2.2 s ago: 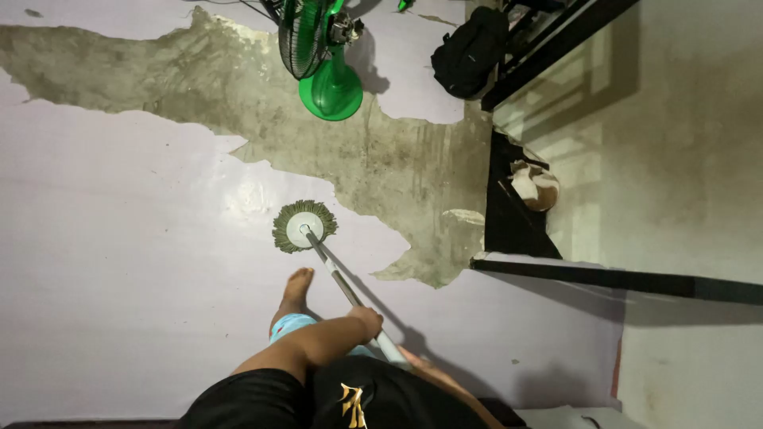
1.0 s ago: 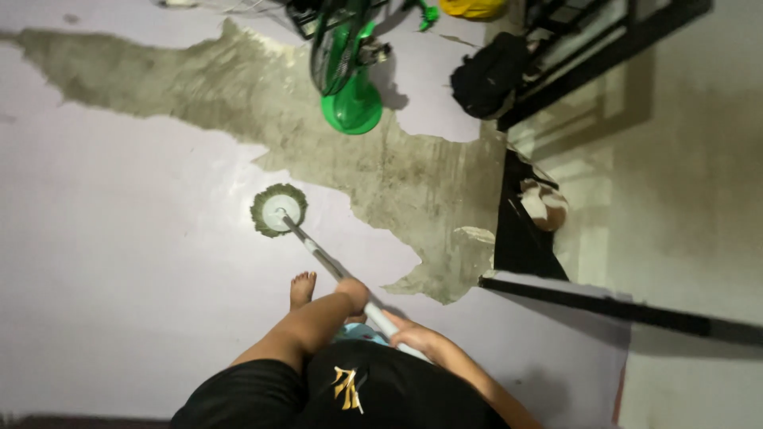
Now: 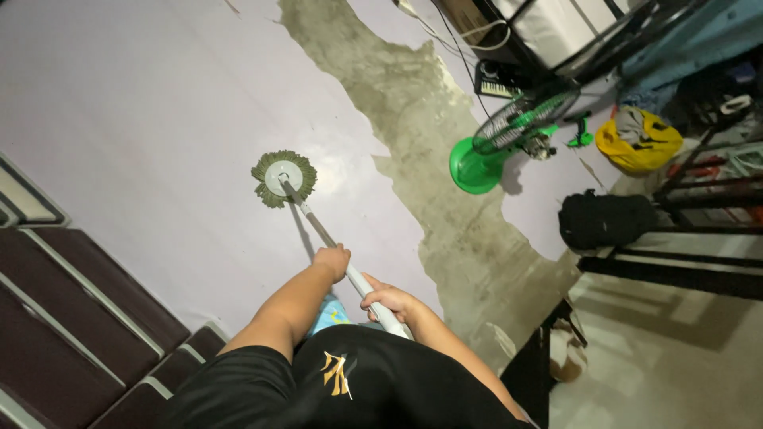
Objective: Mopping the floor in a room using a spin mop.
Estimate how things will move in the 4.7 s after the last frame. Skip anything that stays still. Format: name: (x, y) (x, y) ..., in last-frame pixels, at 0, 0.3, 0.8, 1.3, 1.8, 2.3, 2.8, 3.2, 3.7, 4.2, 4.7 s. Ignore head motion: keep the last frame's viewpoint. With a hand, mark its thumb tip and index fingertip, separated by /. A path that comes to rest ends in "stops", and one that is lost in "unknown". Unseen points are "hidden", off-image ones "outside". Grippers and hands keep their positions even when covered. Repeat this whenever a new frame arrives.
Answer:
spin mop with green head: (309, 213) (304, 208) (322, 211) (348, 227) (282, 177) (246, 155) (300, 196) (265, 171) (180, 124) (182, 129) (236, 168)
left hand: (340, 267)/(343, 256) (339, 264)/(340, 252) (371, 264)/(370, 255) (400, 280)/(398, 270) (333, 222)/(333, 221) (293, 203)/(298, 198) (350, 237)/(354, 234) (315, 227)/(320, 211) (241, 162)/(233, 158) (244, 189)/(247, 175) (289, 221)/(296, 217)
right hand: (364, 305)/(354, 273) (360, 299)/(354, 266) (398, 290)/(383, 264) (434, 304)/(415, 278) (354, 247)/(346, 223) (307, 221)/(301, 203) (389, 264)/(373, 247) (350, 239)/(335, 220) (241, 184)/(242, 170) (258, 204)/(257, 188) (311, 240)/(302, 225)

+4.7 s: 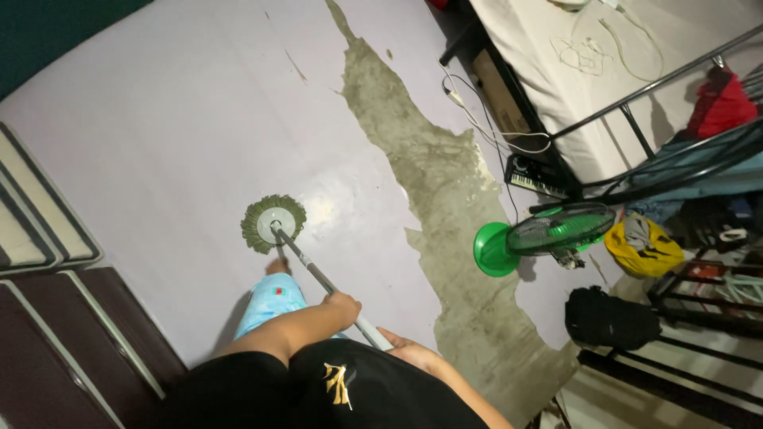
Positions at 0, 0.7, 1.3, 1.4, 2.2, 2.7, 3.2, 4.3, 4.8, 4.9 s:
spin mop with green head: (308, 263) (214, 197) (186, 181) (203, 191) (252, 236) (189, 176) (144, 124) (225, 195) (173, 112) (153, 80)
left hand: (346, 318)/(350, 312) (260, 242)/(261, 240) (237, 235)/(241, 226) (248, 250)/(250, 242) (291, 301)/(292, 297) (223, 239)/(227, 239) (179, 191)/(188, 186) (242, 270)/(252, 267) (190, 181)/(197, 177) (172, 148)/(179, 145)
right hand: (380, 357)/(366, 333) (271, 284)/(273, 260) (246, 265)/(255, 246) (265, 281)/(271, 261) (300, 334)/(292, 313) (225, 270)/(230, 253) (173, 208)/(182, 196) (231, 301)/(238, 278) (167, 217)/(190, 193) (143, 177)/(173, 163)

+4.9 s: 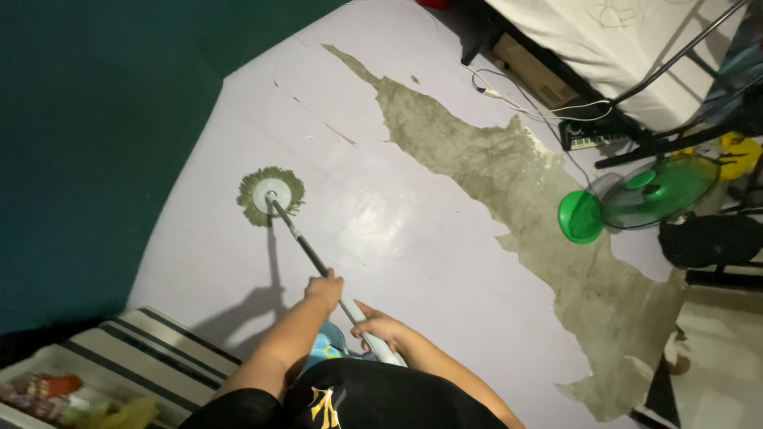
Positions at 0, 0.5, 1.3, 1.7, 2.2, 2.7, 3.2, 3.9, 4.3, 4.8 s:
spin mop with green head: (298, 237) (290, 228) (368, 292) (337, 242) (307, 181) (342, 239) (370, 270) (390, 208) (394, 209) (366, 311)
left hand: (335, 286)/(334, 277) (327, 297)/(330, 276) (376, 359)/(375, 356) (352, 305)/(354, 301) (300, 255)/(318, 237) (341, 311)/(338, 298) (327, 333)/(345, 330) (353, 259)/(363, 257) (355, 261)/(368, 259) (295, 360)/(305, 362)
right hand: (355, 335)/(351, 302) (349, 319)/(348, 299) (393, 425)/(388, 386) (361, 359)/(352, 322) (315, 277)/(323, 251) (336, 361)/(342, 332) (322, 380)/(335, 354) (340, 285)/(358, 270) (344, 283)/(359, 270) (261, 389)/(278, 377)

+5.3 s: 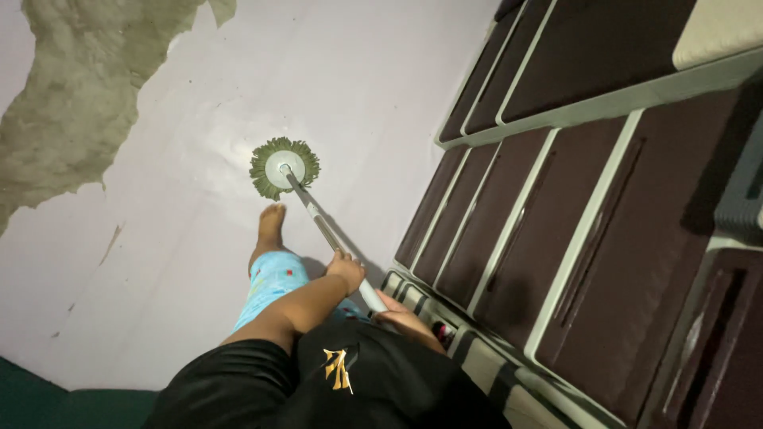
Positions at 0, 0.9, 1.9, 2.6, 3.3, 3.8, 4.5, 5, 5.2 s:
spin mop with green head: (316, 214) (244, 118) (328, 183) (333, 149) (334, 72) (322, 16) (331, 37) (376, 117) (375, 114)
left hand: (357, 278)/(358, 274) (274, 193)/(281, 184) (332, 264)/(334, 263) (340, 224)/(342, 219) (345, 157)/(349, 150) (335, 96)/(338, 99) (339, 115)/(334, 117) (357, 193)/(365, 196) (356, 190)/(362, 191)
right hand: (376, 317)/(370, 292) (292, 223)/(296, 205) (334, 301)/(339, 282) (357, 252)/(358, 238) (358, 169)/(356, 155) (344, 107)/(343, 101) (348, 134)/(351, 129) (375, 224)/(377, 218) (372, 212)/(374, 212)

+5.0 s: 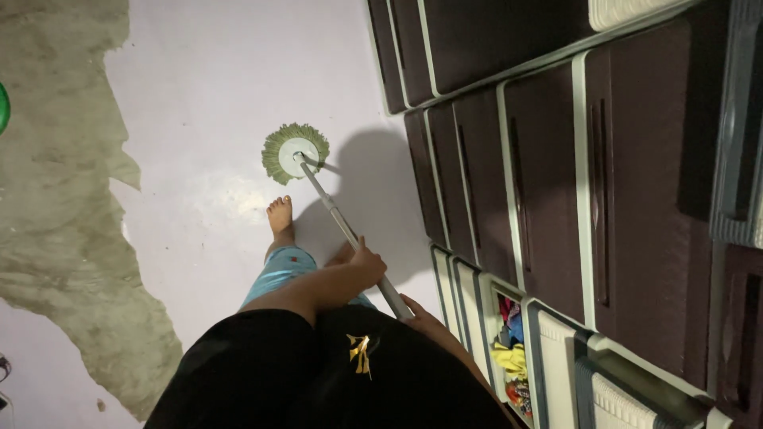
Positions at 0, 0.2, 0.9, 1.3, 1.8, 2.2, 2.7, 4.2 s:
spin mop with green head: (331, 207) (328, 205) (281, 151) (264, 135) (322, 186) (347, 201) (329, 163) (358, 95)
left hand: (368, 282)/(374, 273) (365, 278)/(368, 269) (330, 223)/(332, 215) (313, 208)/(313, 196) (364, 259)/(364, 248) (372, 278)/(377, 267) (354, 242)/(358, 231) (387, 184)/(390, 180)
right hand: (403, 319)/(398, 296) (394, 313)/(393, 294) (342, 260)/(340, 229) (325, 243)/(325, 216) (382, 294)/(383, 270) (393, 305)/(395, 279) (365, 277)/(367, 254) (404, 202)/(402, 185)

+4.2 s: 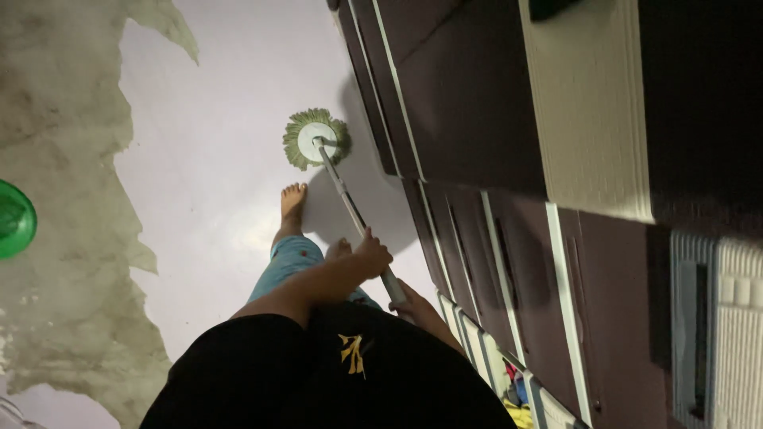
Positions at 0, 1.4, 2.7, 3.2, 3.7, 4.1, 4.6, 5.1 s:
spin mop with green head: (343, 192) (301, 210) (172, 144) (236, 178) (192, 182) (175, 188) (223, 210) (140, 273)
left hand: (378, 271)/(382, 265) (363, 279)/(366, 265) (272, 183)/(269, 175) (330, 192)/(327, 182) (287, 179)/(283, 175) (273, 182)/(271, 178) (316, 169)/(314, 167) (229, 226)/(228, 222)
right hand: (391, 306)/(391, 280) (386, 290)/(374, 261) (282, 205)/(269, 177) (352, 188)/(336, 180) (312, 194)/(290, 178) (298, 195)/(280, 181) (337, 173)/(308, 171) (239, 226)/(216, 228)

